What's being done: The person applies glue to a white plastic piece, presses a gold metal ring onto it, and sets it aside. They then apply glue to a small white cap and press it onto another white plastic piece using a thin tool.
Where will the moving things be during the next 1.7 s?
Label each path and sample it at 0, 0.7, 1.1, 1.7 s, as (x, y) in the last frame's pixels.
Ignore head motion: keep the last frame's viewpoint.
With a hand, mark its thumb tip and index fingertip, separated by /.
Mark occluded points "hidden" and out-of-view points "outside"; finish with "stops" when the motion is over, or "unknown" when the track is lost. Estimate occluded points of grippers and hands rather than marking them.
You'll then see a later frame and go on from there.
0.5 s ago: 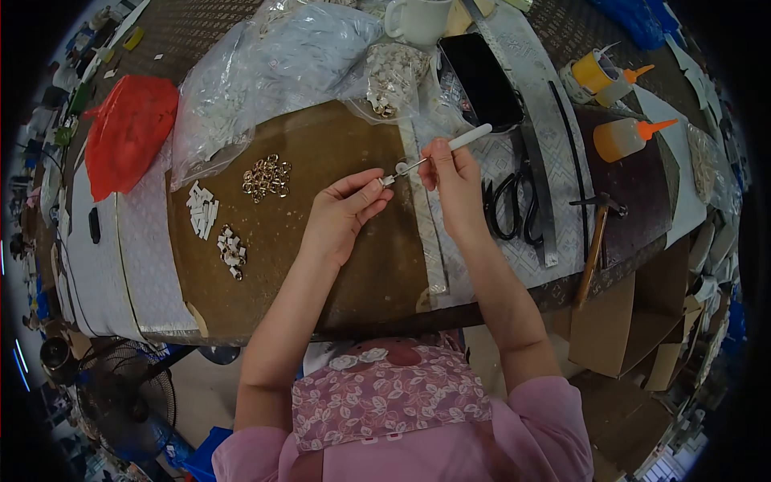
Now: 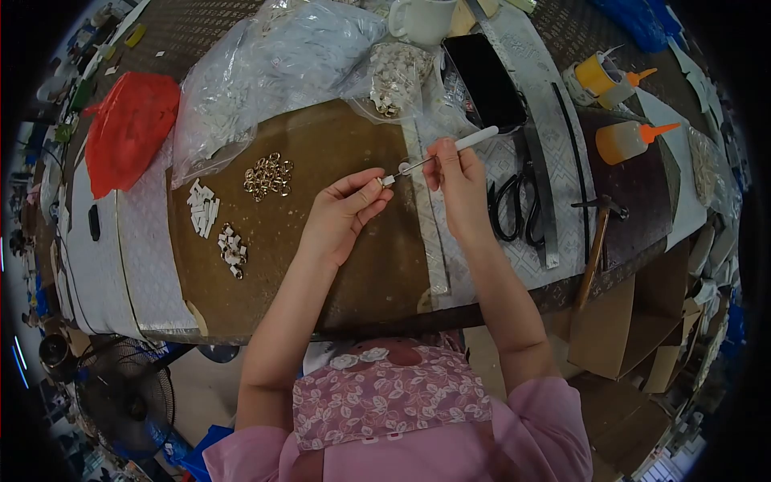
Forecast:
right hand: (449, 138)/(432, 152) (431, 150)/(430, 152) (447, 140)/(430, 155) (442, 141)/(425, 155)

